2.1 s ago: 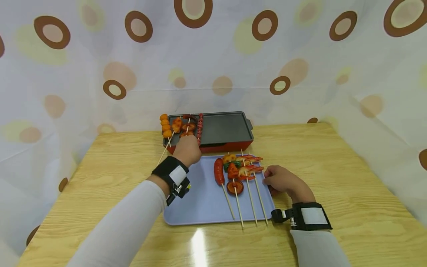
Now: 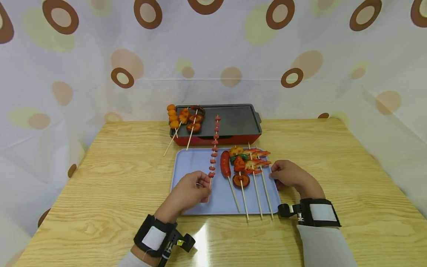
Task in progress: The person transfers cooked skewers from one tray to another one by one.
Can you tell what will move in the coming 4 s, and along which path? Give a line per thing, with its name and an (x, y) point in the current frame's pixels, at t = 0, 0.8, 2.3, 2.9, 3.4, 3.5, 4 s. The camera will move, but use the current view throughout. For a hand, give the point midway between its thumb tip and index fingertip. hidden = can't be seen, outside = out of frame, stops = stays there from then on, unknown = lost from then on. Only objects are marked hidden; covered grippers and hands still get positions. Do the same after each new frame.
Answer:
skewer of small red meat pieces: (215, 150) (213, 174) (215, 178) stops
left hand: (215, 186) (213, 204) (204, 181) (203, 147) (198, 140) (196, 141) (195, 144)

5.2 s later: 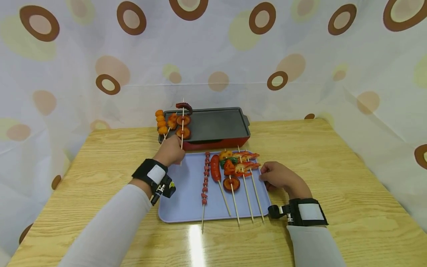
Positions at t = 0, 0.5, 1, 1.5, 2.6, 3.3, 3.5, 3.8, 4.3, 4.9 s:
mushroom skewer with dark curved topper: (183, 120) (187, 124) (186, 133) (190, 163) (194, 172) stops
left hand: (187, 151) (188, 156) (187, 168) (188, 195) (196, 202) (190, 176) (189, 172) (183, 157) (170, 146) unknown

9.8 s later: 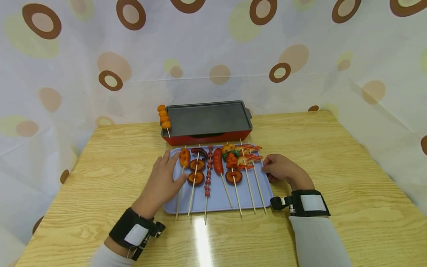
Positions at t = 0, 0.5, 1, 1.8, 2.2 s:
left hand: (188, 162) (179, 129) (173, 131) (172, 134) unknown

